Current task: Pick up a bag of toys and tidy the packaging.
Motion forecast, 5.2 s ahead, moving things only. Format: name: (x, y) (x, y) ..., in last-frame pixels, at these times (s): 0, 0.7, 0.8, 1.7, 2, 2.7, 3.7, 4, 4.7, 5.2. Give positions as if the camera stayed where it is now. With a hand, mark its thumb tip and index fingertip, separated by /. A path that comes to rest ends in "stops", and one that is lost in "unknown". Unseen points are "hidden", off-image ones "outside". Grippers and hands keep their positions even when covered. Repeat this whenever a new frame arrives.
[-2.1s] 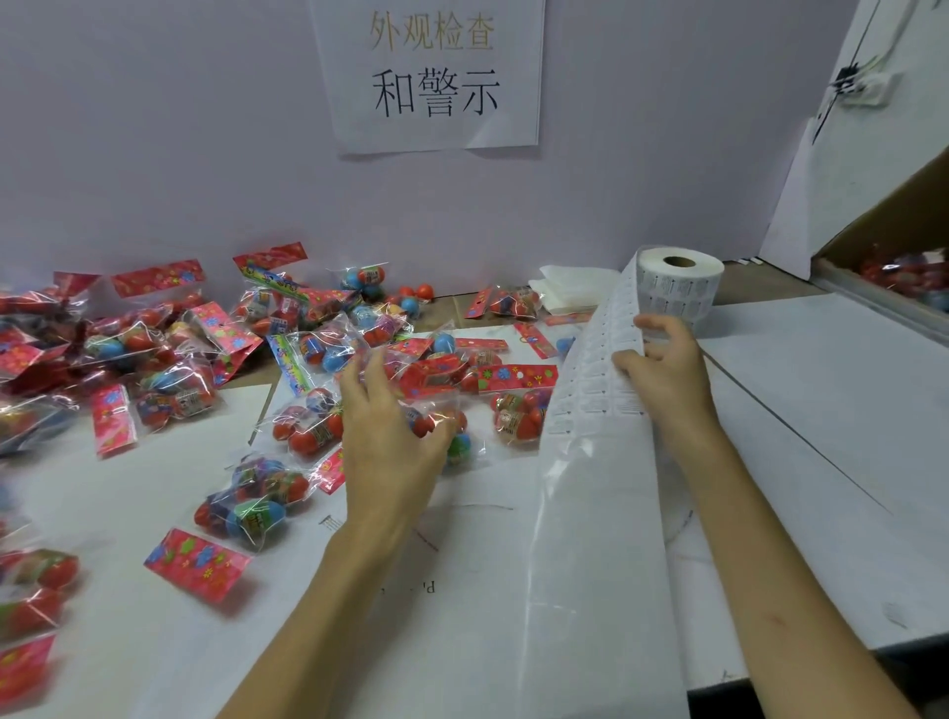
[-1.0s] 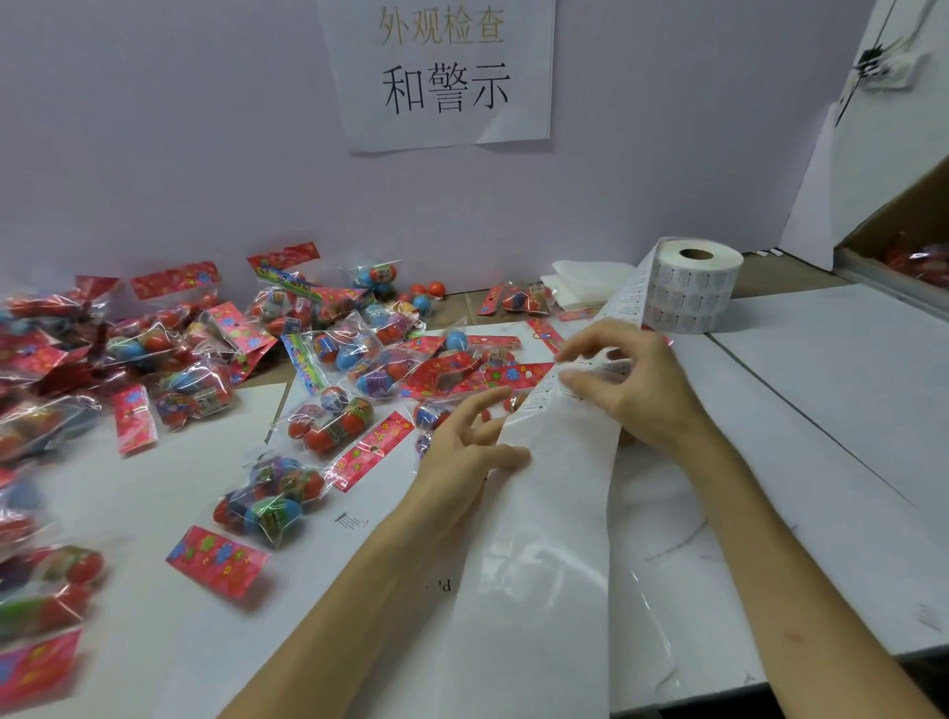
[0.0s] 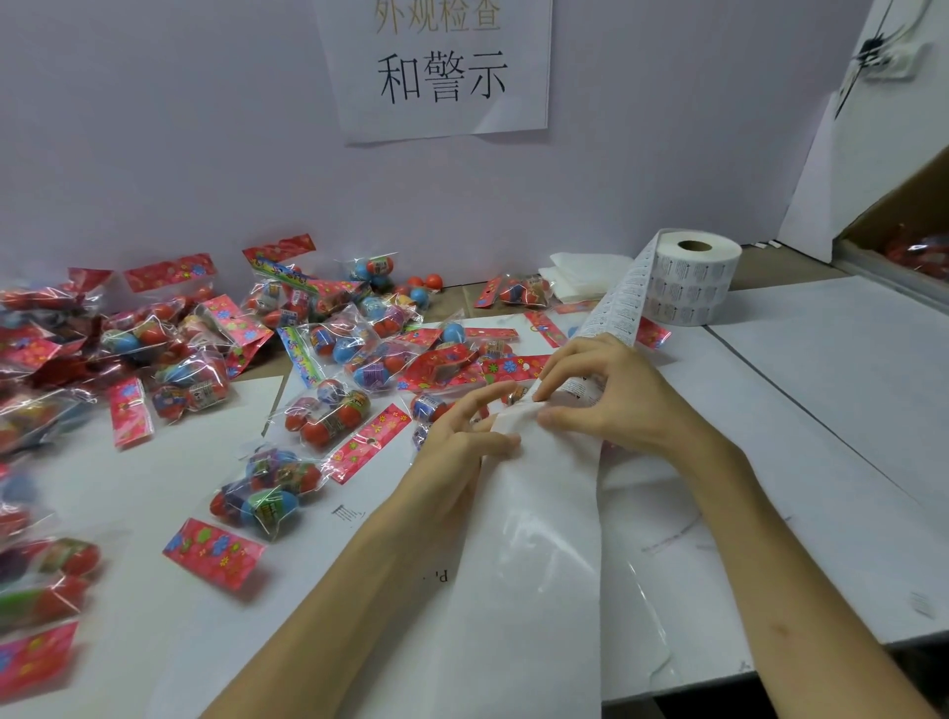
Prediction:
white label roll with unrolled strip: (564, 415) (576, 420) (585, 419) (632, 395) stops
clear bag of toy eggs with red header: (433, 406) (433, 406) (433, 406) (433, 406) (433, 406) (433, 406) (406, 366) (394, 363) (385, 373) (381, 368)
small white printed label: hidden (548, 390) (551, 385) (502, 368) (517, 380) (499, 362) (483, 330) (468, 344) (461, 353) (446, 364)
left hand: (518, 456)/(529, 390) (540, 464)/(540, 391) (555, 470)/(543, 392) (509, 403)/(511, 380) (500, 406)/(514, 382) (425, 391)/(410, 360) (433, 370)/(428, 362) (423, 368)/(411, 359) (423, 357)/(406, 357) (427, 348)/(410, 343)
right hand: (533, 414)/(533, 398) (549, 392)/(546, 393) (555, 379)/(550, 382) (515, 403)/(513, 361) (527, 373)/(520, 362) (521, 388)/(499, 358) (509, 373)/(485, 332) (509, 379)/(470, 352) (505, 380)/(461, 362) (491, 392)/(445, 374)

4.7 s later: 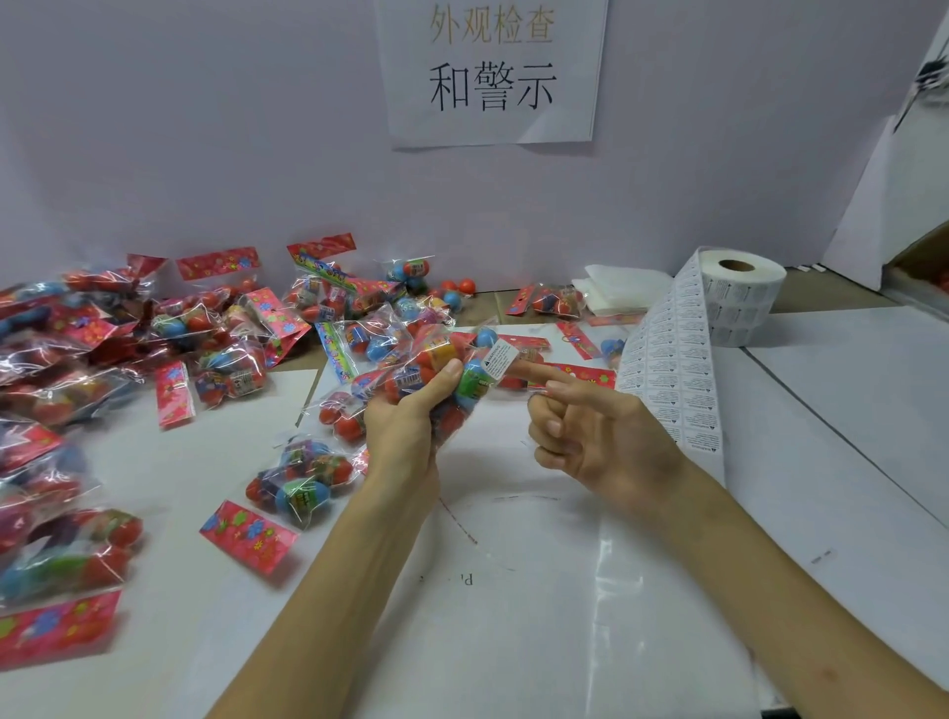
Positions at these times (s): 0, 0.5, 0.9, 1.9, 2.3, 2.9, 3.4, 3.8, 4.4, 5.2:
clear bag of toy eggs with red header: (437, 374) (437, 369) (436, 368) (432, 371) (432, 373) (483, 391) (490, 391) (502, 393) stops
small white printed label: (500, 359) (484, 369) (485, 367) (485, 371) (481, 371) (525, 392) (529, 397) (533, 402) (529, 388) (534, 400)
left hand: (460, 360)/(442, 359) (465, 351)/(447, 346) (463, 352)/(446, 347) (472, 364)/(447, 354) (469, 362)/(442, 353) (518, 390)/(503, 368) (520, 396)/(505, 373) (537, 403)/(508, 380) (526, 412)/(513, 380) (522, 384)/(502, 371)
right hand: (542, 389)/(499, 368) (528, 400)/(482, 379) (528, 400)/(485, 376) (518, 405)/(483, 376) (518, 407)/(487, 376) (521, 385)/(521, 383) (523, 384)/(530, 383) (537, 378)/(543, 395) (520, 391)/(530, 383) (539, 374)/(532, 394)

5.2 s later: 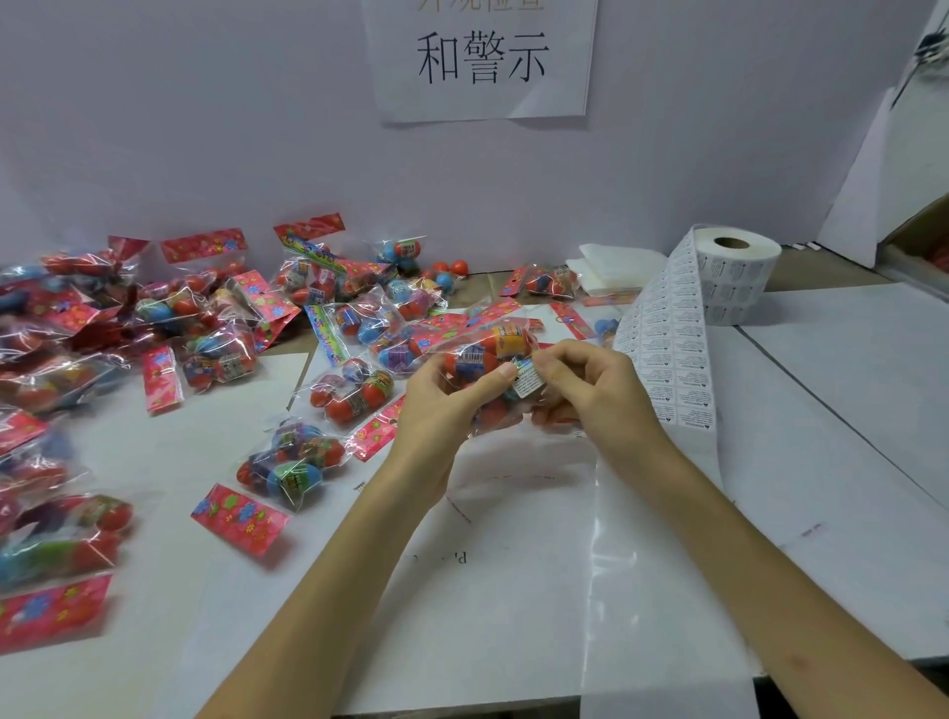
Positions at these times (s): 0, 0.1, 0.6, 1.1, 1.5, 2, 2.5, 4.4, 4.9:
clear bag of toy eggs with red header: (486, 365) (486, 363) (486, 362) (486, 363) (486, 363) (488, 367) (482, 367) (518, 426) hidden
small white printed label: (526, 379) (524, 378) (523, 374) (526, 373) (523, 379) (525, 392) (513, 400) (510, 473) hidden
left hand: (515, 362)/(494, 351) (514, 362)/(493, 350) (506, 366)/(490, 358) (507, 365)/(493, 355) (511, 363)/(492, 352) (516, 374)/(499, 361) (503, 379)/(479, 358) (503, 366)/(528, 379) unknown
right hand: (532, 353)/(525, 373) (525, 355)/(524, 371) (504, 385)/(523, 370) (507, 379)/(523, 374) (531, 356)/(528, 374) (524, 365)/(539, 384) (507, 382)/(517, 378) (539, 381)/(539, 389) unknown

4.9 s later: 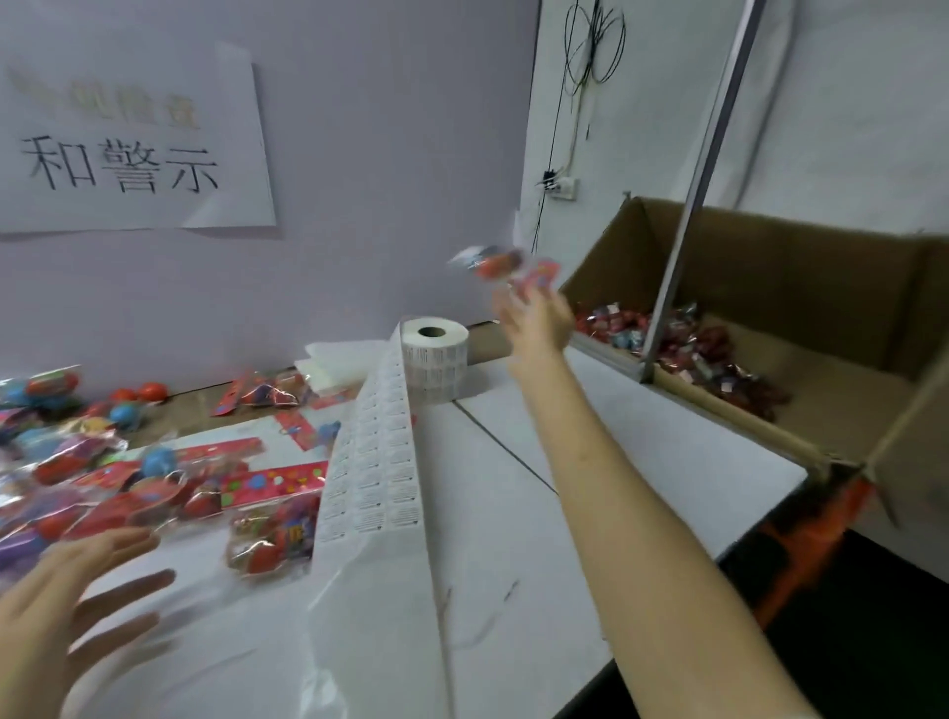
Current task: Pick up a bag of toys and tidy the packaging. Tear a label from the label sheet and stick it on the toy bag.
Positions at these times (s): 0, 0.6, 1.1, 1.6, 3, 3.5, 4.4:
clear bag of toy eggs with red header: (274, 522) (274, 522) (276, 511) (188, 552) (199, 553) (190, 549) (144, 561)

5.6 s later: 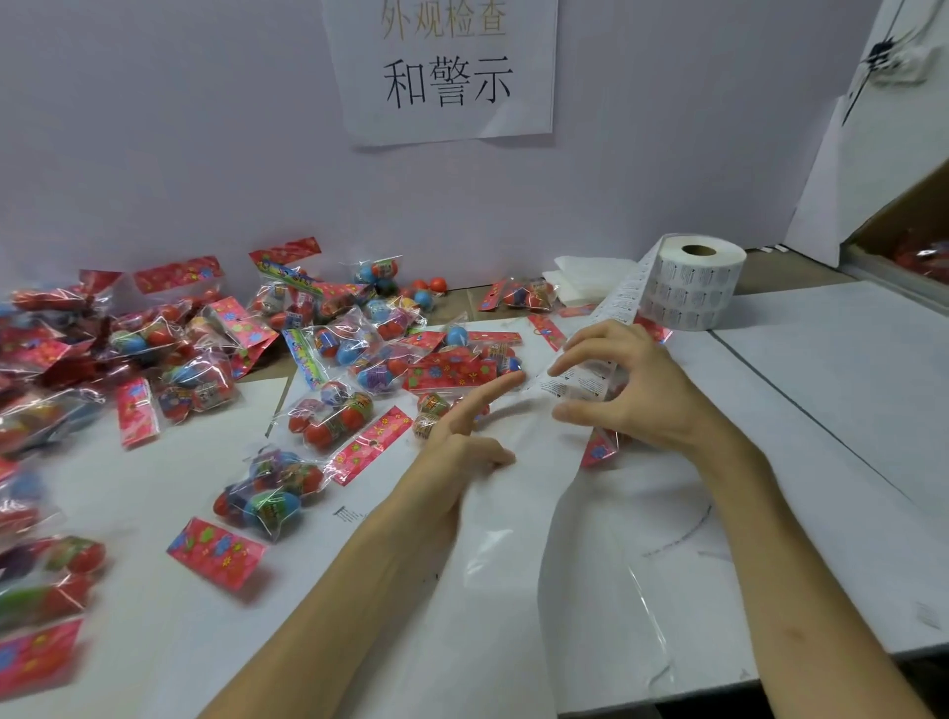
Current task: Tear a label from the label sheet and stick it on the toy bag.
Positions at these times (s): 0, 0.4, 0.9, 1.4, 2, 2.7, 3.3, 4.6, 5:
white label roll with unrolled strip: (566, 400) (564, 402) (619, 427) hidden hidden hidden hidden (742, 548) (737, 548)
left hand: (511, 465)/(535, 373) (518, 462)/(545, 385) (565, 484)/(587, 433) unknown
right hand: (552, 408)/(551, 374) (551, 413)/(550, 368) (611, 471)/(590, 477) unknown

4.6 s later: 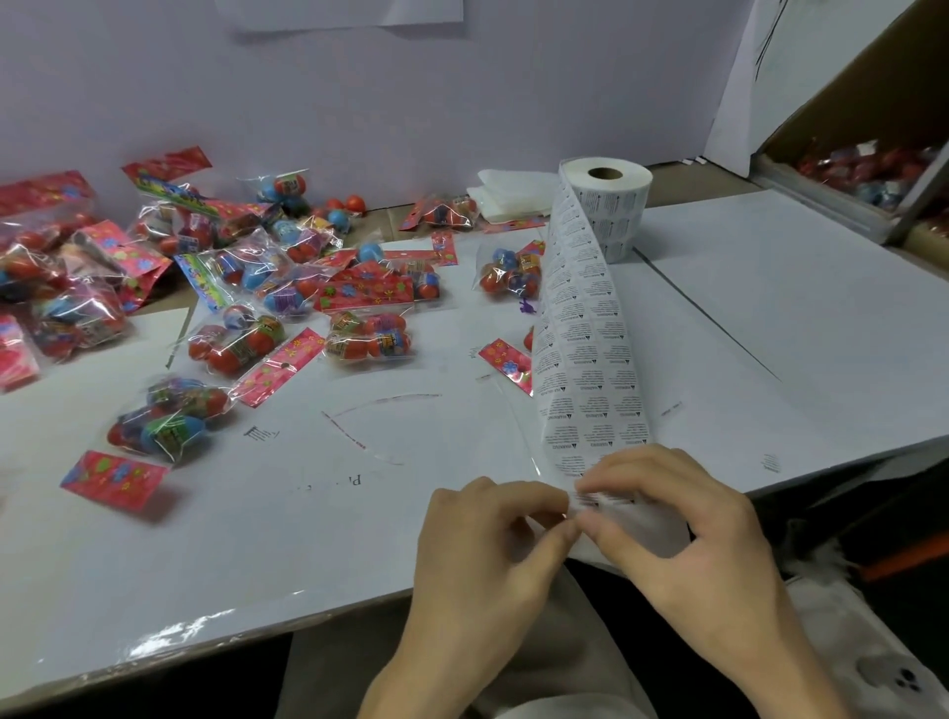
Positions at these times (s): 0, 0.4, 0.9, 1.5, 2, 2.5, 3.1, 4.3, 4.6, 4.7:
white label roll with unrolled strip: (590, 400) (586, 401) (589, 410) (599, 376) stops
clear bag of toy eggs with red header: (368, 326) (368, 326) (368, 326) (368, 326) (368, 326) (368, 326) (369, 329) (329, 294) stops
small white printed label: (584, 500) (572, 499) (615, 444) (515, 427) (402, 283) (413, 285) (463, 272) (414, 315) stops
left hand: (587, 519)/(587, 515) (572, 533)/(581, 509) (563, 540)/(574, 527) (512, 426)/(524, 413) (386, 306)/(398, 291) (393, 303)/(408, 284) (354, 313)/(332, 362) (371, 325)/(357, 299) (387, 329)/(359, 295) (389, 328)/(361, 292)
right hand: (578, 521)/(581, 490) (559, 514)/(570, 502) (616, 447)/(620, 449) (505, 456)/(502, 359) (512, 291)/(501, 267) (424, 291)/(419, 290) (490, 285)/(472, 285) (408, 303)/(423, 310) stops

